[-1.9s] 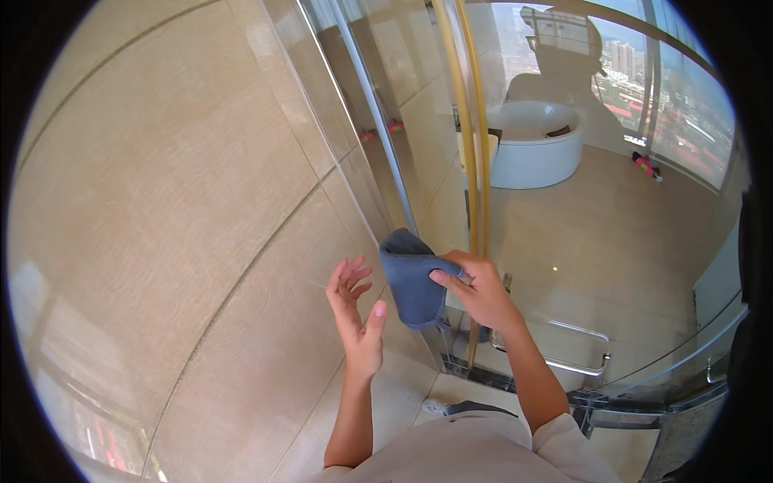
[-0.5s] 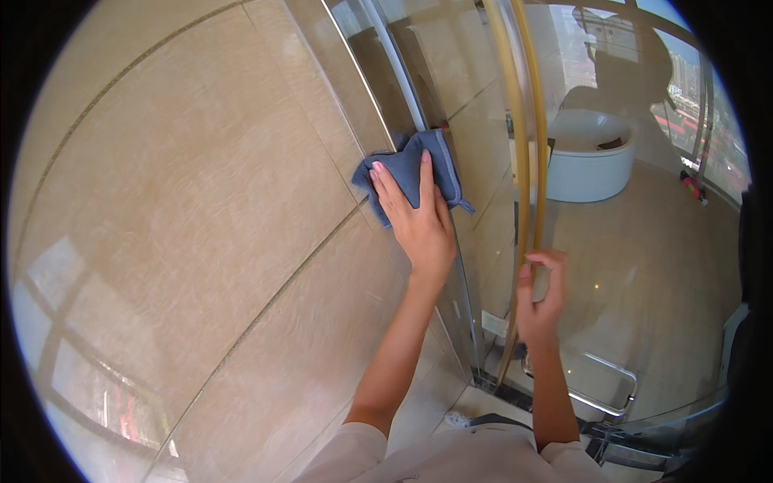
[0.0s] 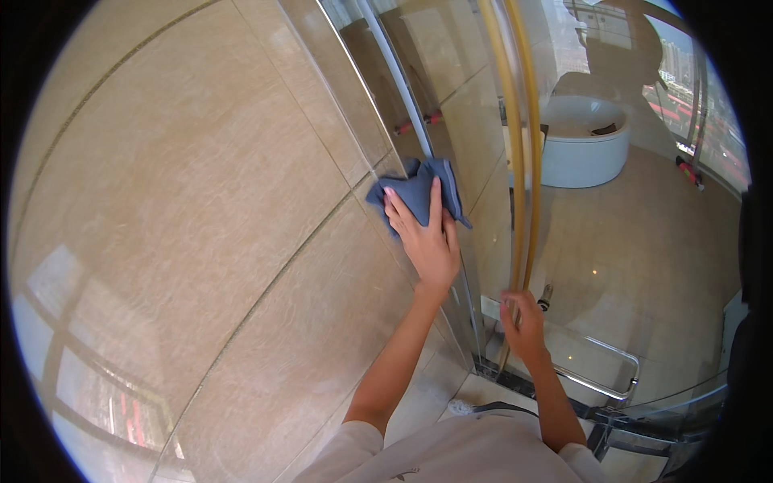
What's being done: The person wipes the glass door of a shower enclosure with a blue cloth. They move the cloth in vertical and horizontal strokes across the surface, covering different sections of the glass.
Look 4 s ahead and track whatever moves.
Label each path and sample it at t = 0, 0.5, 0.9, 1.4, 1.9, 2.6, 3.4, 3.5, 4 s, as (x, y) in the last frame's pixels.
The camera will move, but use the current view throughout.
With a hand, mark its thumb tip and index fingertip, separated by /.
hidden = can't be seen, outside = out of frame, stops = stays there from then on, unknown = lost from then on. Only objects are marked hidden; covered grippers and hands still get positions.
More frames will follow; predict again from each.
blue cloth: (417, 193) (430, 229) (440, 217) (445, 231) (402, 141) (374, 138) (391, 162) (393, 159) (429, 238)
left hand: (439, 211)/(437, 181) (453, 261)/(451, 236) (436, 186)/(419, 159) (435, 195)/(418, 195) (403, 147)/(390, 152) (416, 148)/(376, 125) (431, 213)/(421, 176) (434, 215)/(422, 176) (371, 272)/(376, 262)
right hand: (504, 308)/(507, 298) (470, 325)/(470, 318) (470, 329)/(469, 324) (446, 273)/(446, 278) (421, 169)/(425, 195) (425, 254)/(426, 269) (408, 212)/(405, 177) (406, 206)/(399, 172) (420, 245)/(413, 229)

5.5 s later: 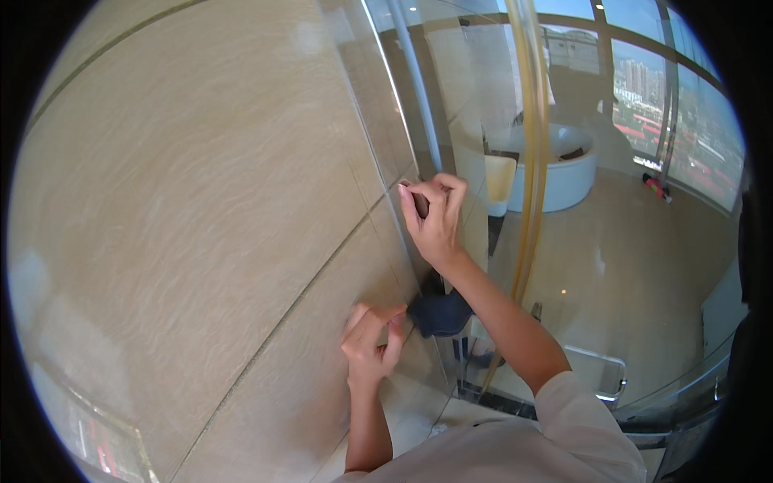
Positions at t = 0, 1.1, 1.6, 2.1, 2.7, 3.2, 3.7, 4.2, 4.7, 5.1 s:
blue cloth: (438, 314) (438, 314) (438, 314) (438, 314) (438, 314) (476, 419) (475, 423) (482, 475) (464, 417) (492, 369)
left hand: (389, 317)/(398, 311) (383, 298)/(390, 291) (459, 473)/(455, 470) outside outside outside outside outside (457, 436)/(433, 421) (465, 367)/(461, 367)
right hand: (406, 206)/(414, 199) (549, 462)/(544, 464) (567, 437)/(566, 441) (525, 424)/(525, 427) (520, 446)/(519, 441) (478, 416)/(478, 408) (479, 422)/(481, 418) (490, 475)/(490, 470) (487, 416)/(488, 406) (525, 355)/(535, 334)

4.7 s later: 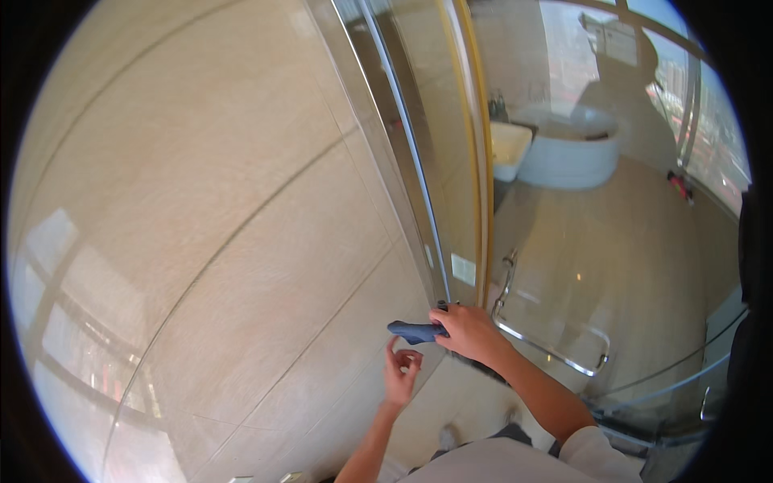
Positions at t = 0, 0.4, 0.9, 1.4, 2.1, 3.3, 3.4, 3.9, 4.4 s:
blue cloth: (418, 331) (420, 266) (387, 156) (391, 126) (402, 112) (405, 120) (403, 111) (406, 114) (417, 192)
left hand: (419, 361)/(399, 342) (408, 265)/(407, 268) (361, 151)/(363, 156) (356, 177)/(328, 160) (267, 233)/(273, 214) (320, 218)/(337, 194) (322, 219)/(339, 195) (328, 219)/(344, 195) (332, 216)/(349, 193)
right hand: (440, 336)/(440, 325) (454, 256)/(466, 240) (416, 128)/(423, 116) (377, 135)/(370, 107) (376, 126)/(363, 105) (381, 130)/(374, 113) (380, 123)/(375, 106) (383, 118)/(385, 104) (406, 190)/(411, 180)

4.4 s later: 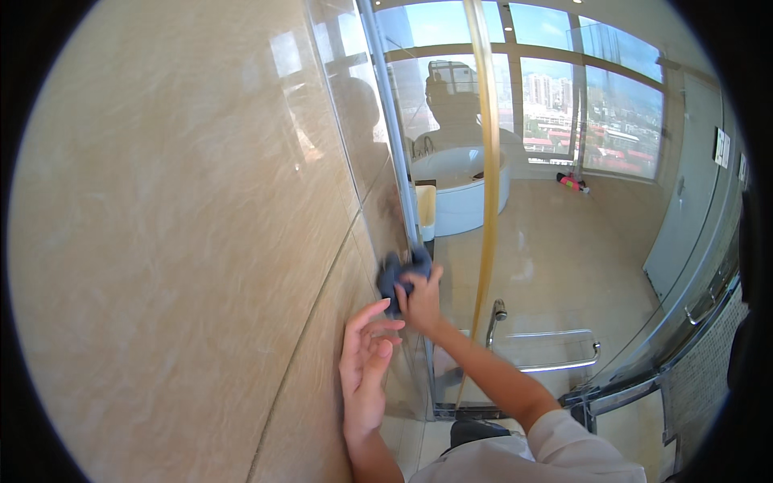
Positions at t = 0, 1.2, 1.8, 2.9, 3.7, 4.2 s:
blue cloth: (402, 278) (412, 298) (393, 243) (394, 268) (375, 247) (403, 309)
left hand: (390, 341)/(383, 303) (383, 340)/(364, 291) (389, 338)/(366, 295) (391, 336)/(387, 300) (416, 345)/(428, 326) (415, 345)/(447, 336)
right hand: (392, 280)/(402, 266) (404, 300)/(409, 288) (387, 254)/(398, 237) (387, 272)/(397, 256) (370, 240)/(382, 226) (397, 306)/(407, 297)

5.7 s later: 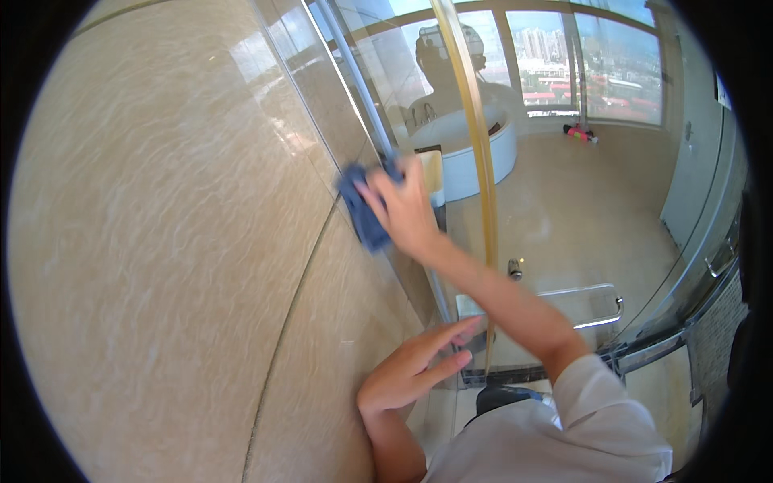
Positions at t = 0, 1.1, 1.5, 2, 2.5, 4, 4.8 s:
blue cloth: (368, 204) (411, 277) (455, 313) (485, 350) (533, 317) (449, 160) (462, 246)
left hand: (466, 357)/(476, 320) (448, 321)/(457, 312) (414, 308)/(416, 299) (466, 343)/(462, 346) (513, 296)/(503, 297) (471, 150)/(451, 122) (487, 241)/(475, 220)
right hand: (367, 195)/(376, 186) (407, 280)/(417, 276) (449, 305)/(458, 298) (480, 341)/(480, 326) (550, 321)/(542, 314) (483, 140)/(487, 143) (515, 289)/(514, 286)

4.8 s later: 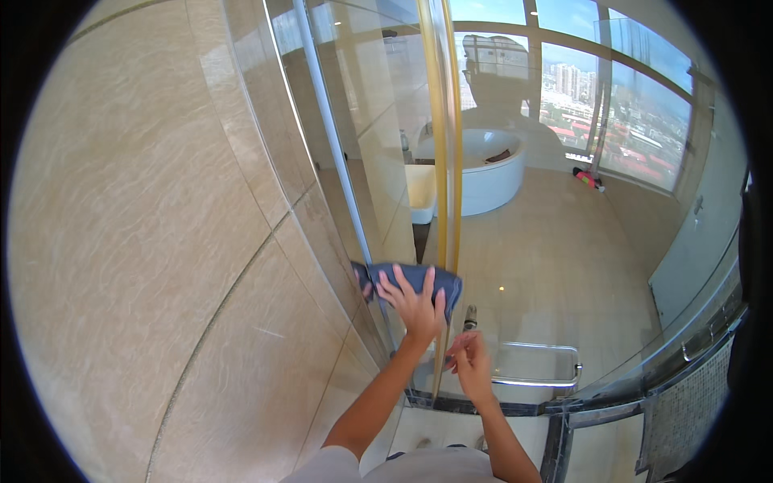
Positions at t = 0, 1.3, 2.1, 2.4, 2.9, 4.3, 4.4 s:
blue cloth: (413, 287) (418, 145) (423, 273) (436, 270) (416, 316) (415, 301) (412, 226)
left hand: (441, 288)/(432, 264) (439, 156)/(410, 125) (437, 278)/(415, 266) (445, 264)/(428, 262) (421, 300)/(411, 300) (401, 290)/(397, 290) (387, 210)/(386, 214)
right hand: (458, 343)/(458, 338) (535, 344)/(537, 342) (504, 350)/(505, 347) (474, 363)/(476, 359) (450, 377)/(451, 374) (480, 371)/(480, 369) (479, 377)/(481, 374)

